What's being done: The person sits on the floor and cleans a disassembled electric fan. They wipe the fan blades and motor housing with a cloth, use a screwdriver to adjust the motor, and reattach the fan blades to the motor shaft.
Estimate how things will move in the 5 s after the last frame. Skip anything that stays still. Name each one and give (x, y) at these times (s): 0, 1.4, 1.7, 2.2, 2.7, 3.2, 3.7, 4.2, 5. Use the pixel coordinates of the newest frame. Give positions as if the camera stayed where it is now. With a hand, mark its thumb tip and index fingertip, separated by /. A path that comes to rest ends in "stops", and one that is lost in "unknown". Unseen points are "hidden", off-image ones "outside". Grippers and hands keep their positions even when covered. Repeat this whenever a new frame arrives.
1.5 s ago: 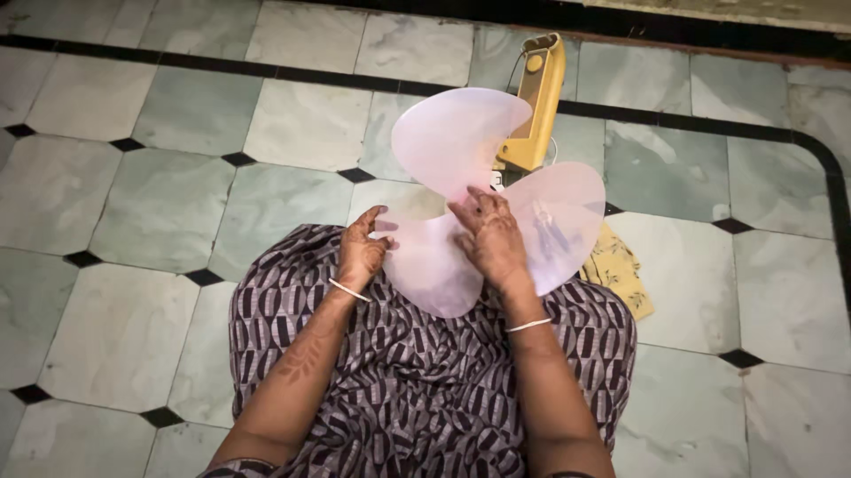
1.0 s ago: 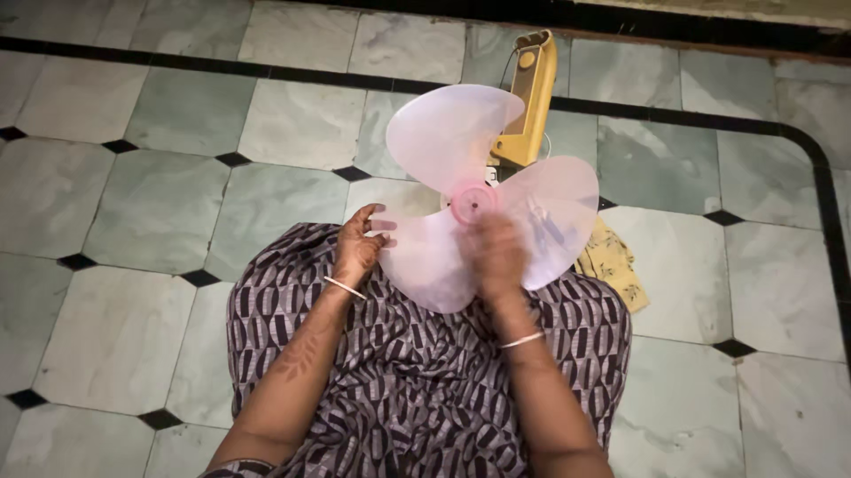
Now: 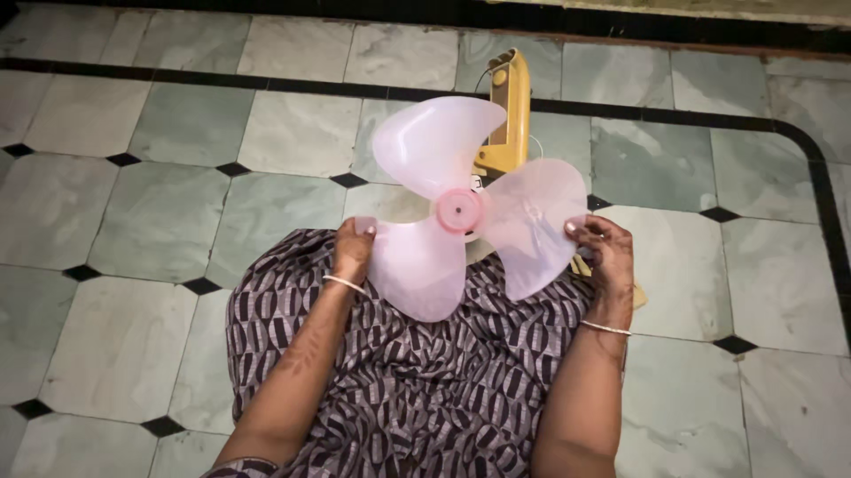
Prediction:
pink three-blade fan propeller: (459, 210) (432, 197) (438, 195) (441, 190) (442, 195) (439, 191) (426, 190) (384, 172) (422, 172)
fan motor on yellow stand: (488, 162) (465, 179) (473, 179) (471, 177) (478, 165) (471, 164) (462, 181) (431, 180) (447, 168)
left hand: (374, 222)/(363, 213) (453, 209)/(405, 187) (399, 175)/(422, 148) (466, 262)/(485, 236) (397, 179)/(361, 162) (392, 163)/(363, 142) (426, 266)/(443, 236) (387, 235)/(360, 219) (452, 266)/(438, 235)
right hand: (573, 231)/(574, 220) (443, 229)/(452, 212) (444, 229)/(451, 213) (444, 229)/(451, 214) (445, 227)/(451, 215) (449, 227)/(452, 216) (463, 228)/(465, 200) (461, 237)/(440, 195) (463, 174)/(470, 168)

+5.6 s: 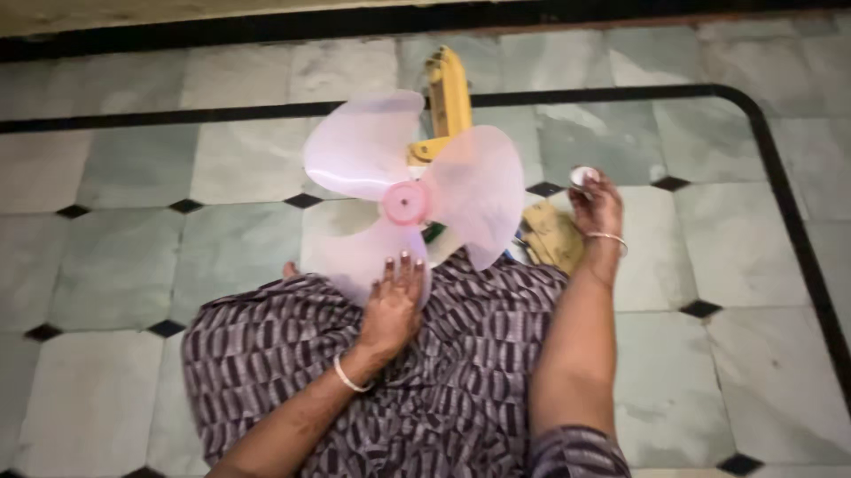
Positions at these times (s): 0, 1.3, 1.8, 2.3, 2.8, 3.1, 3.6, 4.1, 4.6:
pink three-blade fan propeller: (406, 203) (424, 222) (396, 205) (391, 202) (378, 195) (380, 193) (389, 197) (368, 184) (400, 210)
fan motor on yellow stand: (428, 159) (435, 173) (414, 193) (418, 181) (418, 183) (423, 162) (429, 164) (402, 173) (419, 172)
small white bottle: (582, 179) hidden (500, 188) stops
left hand: (412, 308)/(415, 261) (392, 238)/(393, 230) (373, 217)/(384, 212) (368, 217)/(380, 211) (371, 216)/(385, 210) (370, 220)/(384, 214) (371, 220)/(387, 215) (363, 218)/(381, 213) (369, 222)/(386, 220)
right hand: (583, 180)/(587, 169) (512, 195)/(532, 173) (421, 137)/(418, 92) (404, 303)/(407, 302) (428, 243)/(426, 222) (337, 313)/(323, 291) (355, 318)/(356, 309) (420, 274)/(418, 272) (387, 301)/(387, 289)

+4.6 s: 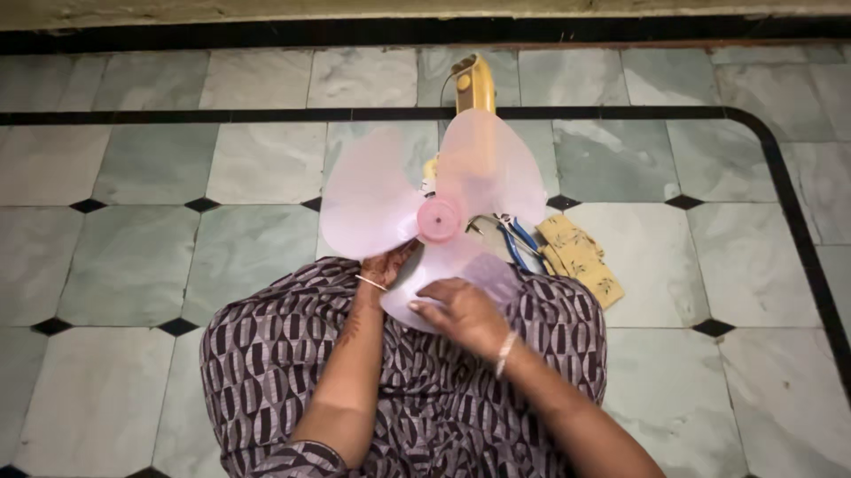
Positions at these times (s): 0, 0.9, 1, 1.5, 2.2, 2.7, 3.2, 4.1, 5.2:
pink three-blade fan propeller: (437, 219) (406, 194) (415, 200) (411, 200) (400, 191) (413, 196) (436, 226) (451, 231) (419, 145)
fan motor on yellow stand: (443, 181) (433, 175) (435, 188) (435, 187) (434, 169) (443, 170) (457, 165) (453, 179) (356, 168)
left hand: (391, 229)/(406, 227) (369, 215)/(391, 211) (372, 219)/(394, 214) (372, 218)/(397, 213) (367, 223)/(395, 217) (361, 222)/(394, 213) (329, 195)/(381, 196) (404, 208)/(414, 207) (389, 244)/(306, 195)
right hand: (421, 308)/(420, 296) (398, 308)/(416, 287) (491, 210)/(513, 199) (472, 217)/(485, 198) (371, 274)/(355, 251) (413, 267)/(390, 249) (413, 261)/(436, 176) (433, 232)/(455, 210) (393, 160)/(414, 127)

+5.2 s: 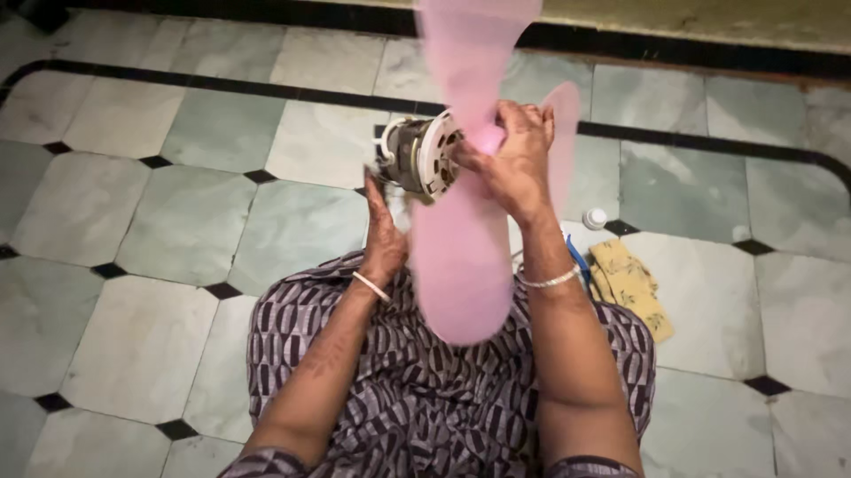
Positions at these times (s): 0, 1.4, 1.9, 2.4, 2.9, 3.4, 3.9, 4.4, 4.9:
pink three-blade fan propeller: (484, 141) (518, 186) (520, 184) (515, 185) (513, 205) (519, 176) (523, 169) (519, 155) (511, 143)
fan motor on yellow stand: (416, 155) (424, 183) (427, 181) (427, 181) (431, 193) (425, 179) (431, 182) stops
left hand: (434, 235)/(363, 175) (409, 192)/(379, 144) (414, 196)/(382, 146) (415, 197)/(381, 147) (425, 208)/(390, 152) (417, 194)/(379, 148) (446, 233)/(353, 131) (491, 209)/(469, 138) (488, 206)/(467, 148)
right hand: (457, 152)/(482, 123) (528, 207)/(520, 172) (662, 148)/(668, 140) (640, 185)/(633, 131) (651, 105)/(642, 63) (552, 228)/(552, 221) (519, 199)/(523, 188) (505, 188)/(527, 174) (509, 184)/(519, 189)

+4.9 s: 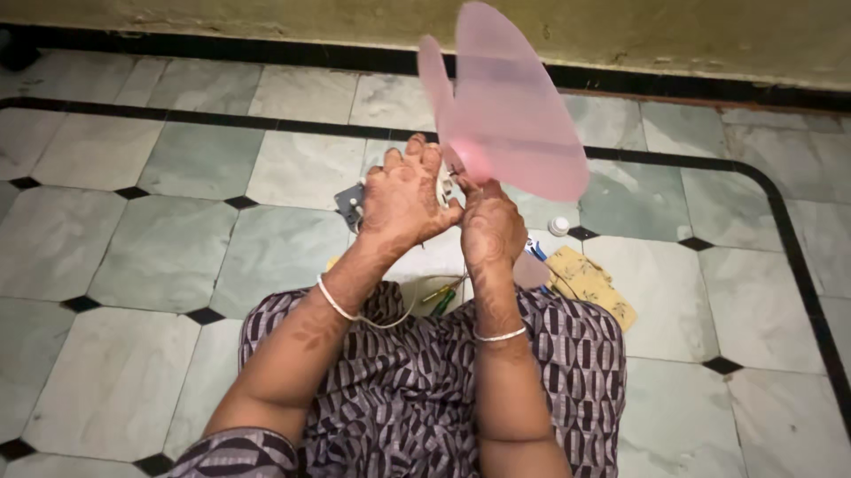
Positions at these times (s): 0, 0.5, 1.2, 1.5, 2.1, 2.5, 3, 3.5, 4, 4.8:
pink three-blade fan propeller: (471, 154) (457, 147) (435, 129) (429, 125) (424, 124) (428, 127) (426, 129) (425, 133) (423, 130) (417, 124)
fan motor on yellow stand: (402, 193) (395, 193) (370, 177) (367, 172) (361, 172) (365, 175) stops
green-handled screwdriver: (447, 299) (447, 299) (460, 291) (448, 276) (442, 281) (422, 277) (464, 268) (423, 202) (419, 199) (423, 195)
yellow-handled screwdriver: (437, 293) (437, 293) (433, 304) (437, 291) (451, 273) stops
left hand: (453, 205)/(432, 155) (446, 197)/(421, 152) (437, 204)/(391, 126) (432, 197)/(385, 122) (429, 189)/(383, 114) (431, 193)/(387, 121) (429, 195)/(386, 126) (424, 196)/(388, 126) stops
right hand: (472, 189)/(481, 195) (462, 176)/(473, 178) (436, 293)/(457, 294) (440, 271)/(447, 271) (446, 273)/(449, 275) (412, 295)/(428, 291) (465, 286)/(471, 259) (422, 222)/(428, 193) (413, 218)/(428, 187) (427, 217)/(428, 198)

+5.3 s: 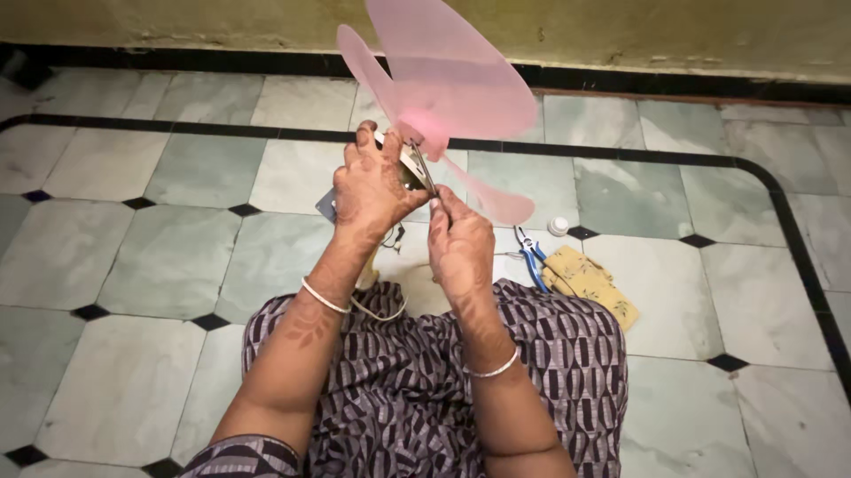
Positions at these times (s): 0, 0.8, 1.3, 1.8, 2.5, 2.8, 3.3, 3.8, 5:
pink three-blade fan propeller: (424, 129) (419, 129) (432, 134) (424, 137) (427, 133) (426, 131) (418, 128) (405, 123) (379, 107)
fan motor on yellow stand: (376, 183) (376, 188) (380, 193) (375, 194) (377, 190) (376, 189) (372, 186) (358, 180) (340, 167)
green-handled screwdriver: (432, 191) (427, 193) (420, 185) (432, 205) (437, 205) (436, 204) (428, 202) (415, 200) (429, 205)
left hand: (429, 197)/(393, 134) (423, 195)/(393, 136) (422, 187)/(401, 138) (425, 203)/(396, 142) (428, 198)/(394, 141) (423, 197)/(394, 137) (419, 192)/(389, 135) (407, 190)/(376, 132) (397, 174)/(353, 115)
right hand: (439, 209)/(437, 200) (428, 214)/(426, 192) (418, 211)/(430, 176) (438, 220)/(434, 204) (437, 218)/(437, 202) (437, 222)/(437, 206) (429, 217)/(433, 199) (414, 220)/(419, 197) (432, 221)/(433, 203)

